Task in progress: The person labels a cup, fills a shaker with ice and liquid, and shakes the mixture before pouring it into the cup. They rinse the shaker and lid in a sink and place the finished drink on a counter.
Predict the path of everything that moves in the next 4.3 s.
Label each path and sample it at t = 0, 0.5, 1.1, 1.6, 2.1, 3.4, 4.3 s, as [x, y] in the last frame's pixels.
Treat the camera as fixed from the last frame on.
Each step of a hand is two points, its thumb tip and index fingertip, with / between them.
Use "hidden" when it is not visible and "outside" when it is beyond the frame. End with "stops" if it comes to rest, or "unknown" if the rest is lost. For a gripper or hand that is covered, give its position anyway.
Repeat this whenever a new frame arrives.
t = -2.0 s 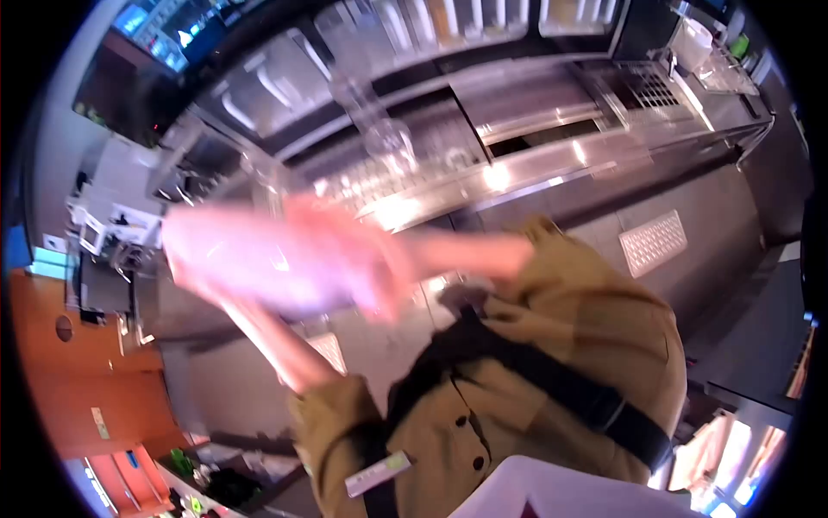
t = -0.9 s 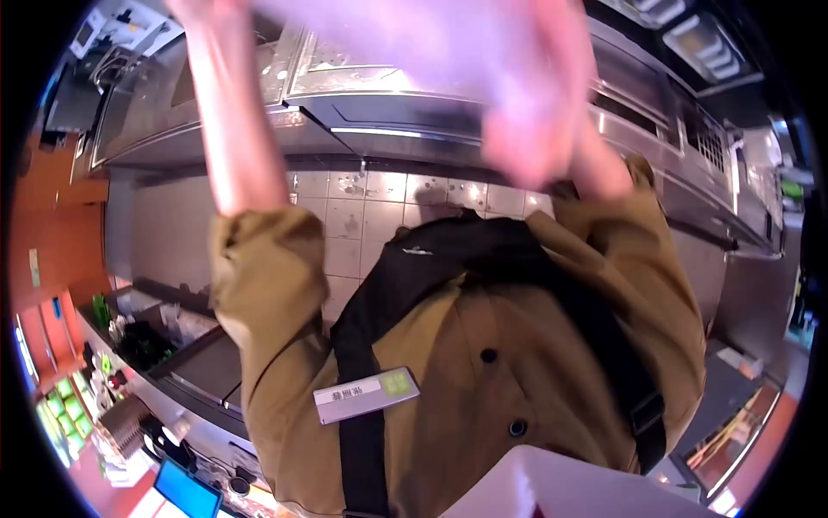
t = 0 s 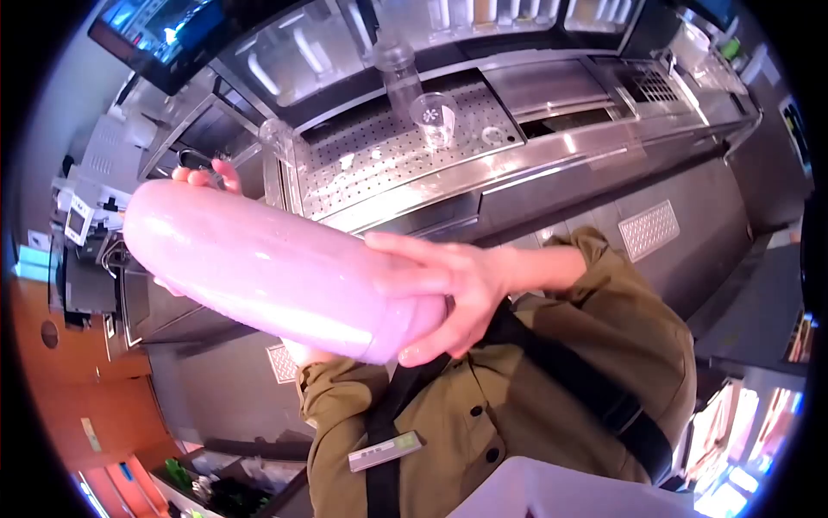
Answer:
clear graduated shaker body: [246, 265] [241, 239] [217, 178] [220, 149] [202, 148] [275, 211] [246, 247]
clear domed shaker lid: [386, 311] [346, 278] [310, 203] [275, 174] [251, 155] [259, 179] [215, 228]
small clear shaker cap: [430, 315] [385, 288] [344, 184] [293, 156] [263, 145] [357, 164] [361, 167]
clear labeled plastic cup: [435, 119] [435, 119] [435, 119] [435, 119] [435, 119] [435, 119] [320, 175]
left hand: [184, 165]/[189, 148] [195, 183]/[193, 172] [182, 148]/[191, 140] [197, 146]/[200, 141] [186, 153]/[180, 147] [289, 218]/[245, 194] [256, 249]/[210, 250]
right hand: [430, 341]/[409, 343] [387, 325]/[343, 275] [354, 219]/[302, 146] [297, 198]/[256, 146] [276, 208]/[234, 163] [357, 174]/[356, 144] [323, 196]/[337, 153]

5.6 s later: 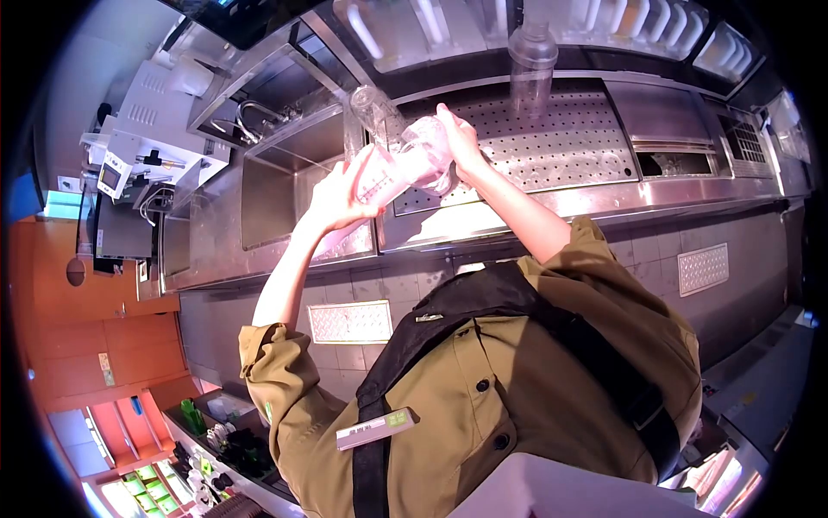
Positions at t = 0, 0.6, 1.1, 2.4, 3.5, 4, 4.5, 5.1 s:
clear graduated shaker body: [364, 186] [363, 182] [364, 186] [365, 181] [350, 148] [358, 131] stops
clear domed shaker lid: [428, 137] [428, 134] [426, 135] [424, 134] [424, 134] [429, 138] [428, 138] [302, 174]
clear labeled plastic cup: [428, 168] [426, 166] [425, 167] [425, 167] [421, 169] [422, 171] [416, 166] [291, 210]
left hand: [382, 213]/[368, 146] [372, 210]/[365, 142] [373, 216]/[366, 147] [371, 212]/[367, 144] [374, 160]/[316, 134] [405, 179]/[344, 167] [451, 175]/[381, 177] [323, 210]/[261, 222]
right hand: [441, 106]/[433, 118] [443, 107]/[434, 115] [440, 106]/[430, 117] [437, 107]/[429, 116] [433, 108]/[427, 116] [433, 108]/[431, 116] [426, 113]/[426, 118] [296, 148]/[293, 162]

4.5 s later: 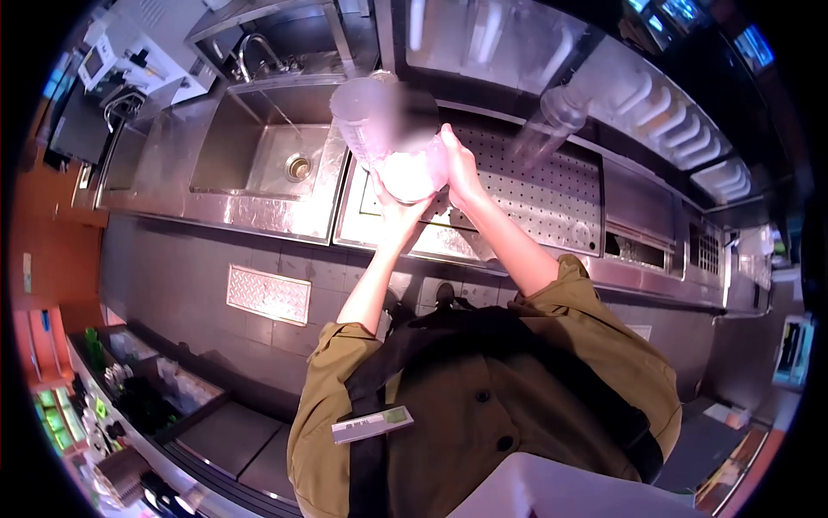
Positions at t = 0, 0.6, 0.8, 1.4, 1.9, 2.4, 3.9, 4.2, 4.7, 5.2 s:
clear domed shaker lid: [432, 153] [296, 137] [272, 106] [193, 107] [246, 91] [199, 100] [181, 88] [174, 102] [226, 95] [316, 132]
clear labeled plastic cup: [409, 176] [264, 172] [215, 147] [186, 123] [194, 113] [187, 120] [172, 117] [174, 119] [185, 112] [177, 108]
left hand: [438, 197]/[366, 171] [295, 185]/[225, 173] [235, 160]/[184, 150] [202, 125]/[167, 111] [204, 125]/[171, 111] [200, 128]/[165, 114] [178, 122]/[147, 106] [181, 122]/[146, 105] [188, 123]/[152, 105] [174, 118]/[142, 100]
right hand: [444, 129]/[436, 131] [295, 108]/[283, 121] [266, 75]/[253, 89] [170, 103]/[177, 88] [211, 94]/[223, 76] [172, 95]/[184, 84] [159, 79]/[177, 71] [144, 111]/[161, 97] [200, 99]/[217, 88] [303, 184]/[310, 181]

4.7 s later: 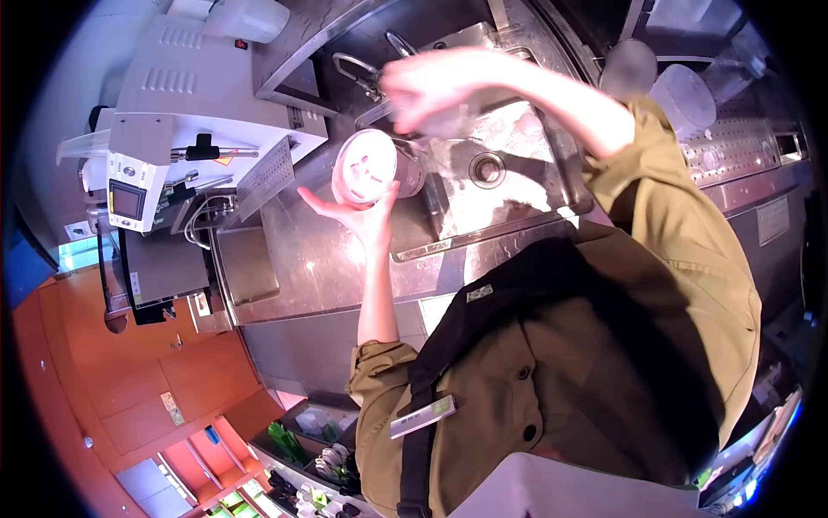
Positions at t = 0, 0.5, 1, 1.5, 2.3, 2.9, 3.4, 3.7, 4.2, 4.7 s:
clear graduated shaker body: [682, 101] [682, 101] [682, 101] [682, 101] [682, 101] [682, 101] [536, 132] [464, 137] [424, 129] [399, 136]
clear domed shaker lid: [436, 117] [527, 124] [527, 124] [527, 124] [527, 124] [527, 124] hidden hidden hidden hidden
clear labeled plastic cup: [376, 168] [363, 173] [351, 186] [356, 190] [360, 186] [394, 173] [434, 176] [431, 182] [414, 189] [417, 185]
left hand: [393, 181]/[299, 187] [380, 185]/[276, 190] [363, 194]/[269, 211] [368, 201]/[279, 218] [375, 195]/[284, 213] [420, 184]/[316, 193] [457, 203]/[359, 202] [456, 205]/[365, 205] [437, 207]/[349, 218] [438, 209]/[356, 216]
right hand: [410, 136]/[420, 110] [522, 187]/[524, 181] [452, 62]/[439, 48] [428, 123]/[420, 130] [449, 107]/[443, 116] [639, 140]/[701, 140] [570, 162]/[563, 95] [519, 146]/[443, 114] [484, 125]/[394, 123] [458, 122]/[367, 156]

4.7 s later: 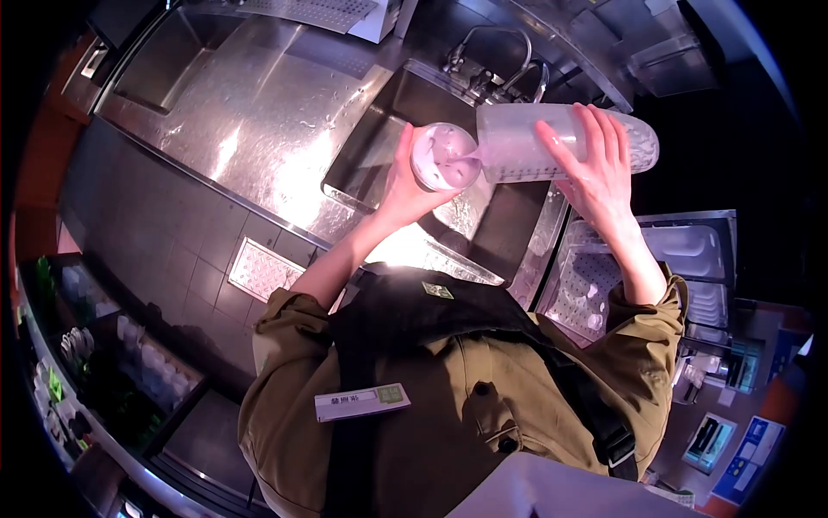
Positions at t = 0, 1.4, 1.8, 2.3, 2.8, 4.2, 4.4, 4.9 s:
clear graduated shaker body: [563, 142] [479, 164] [475, 154] [485, 180] [480, 182] [479, 180] [488, 187] [467, 175]
small clear shaker cap: [595, 321] [595, 321] [595, 321] [595, 321] [590, 331] [581, 311] stops
clear labeled plastic cup: [445, 158] [280, 127] stops
left hand: [459, 193]/[402, 124] [313, 158]/[256, 136] [490, 175]/[474, 135] [482, 193]/[480, 148] [483, 204]/[480, 162] [476, 193]/[478, 151] [488, 202]/[487, 160] [467, 196]/[463, 151]
right hand: [569, 173]/[539, 123] [459, 178]/[495, 163] [499, 169]/[485, 161] [527, 114]/[532, 103] [593, 321]/[599, 333] [520, 252]/[534, 238] [571, 298]/[580, 298] [449, 239]/[454, 236]

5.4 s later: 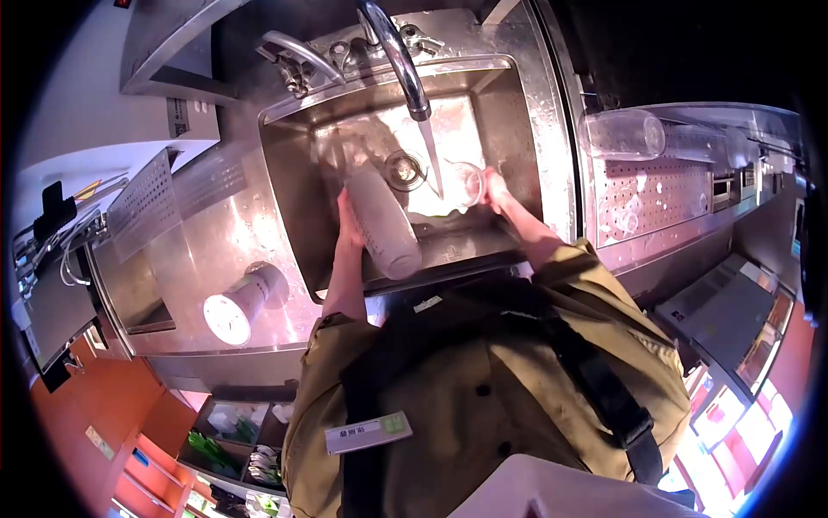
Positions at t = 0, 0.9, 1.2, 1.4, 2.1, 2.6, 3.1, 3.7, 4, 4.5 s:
clear graduated shaker body: [382, 220] [384, 181] [456, 155] [446, 168] [599, 225] [717, 180] [720, 175] hidden hidden hidden
clear domed shaker lid: [463, 185] [477, 190] [542, 202] [543, 208] [670, 243] [734, 168] [731, 158] hidden hidden hidden
small clear shaker cap: [627, 221] [627, 221] [627, 221] [627, 221] [629, 219] [630, 218] [751, 164] hidden hidden hidden
left hand: [344, 186]/[370, 181] [325, 175]/[336, 168] [472, 171]/[426, 124] [455, 162]/[404, 132] [542, 182]/[560, 197] [631, 228]/[637, 218] [744, 170]/[758, 159] [460, 278]/[445, 267] [283, 336]/[259, 343] [251, 305]/[218, 328]
right hand: [482, 171]/[472, 179] [469, 193]/[477, 173] [551, 201]/[560, 172] [558, 206]/[566, 178] [630, 281]/[704, 225] [714, 169]/[748, 175] [710, 175]/[741, 176] [514, 149]/[509, 114] [417, 41]/[412, 26] [462, 125]/[449, 101]

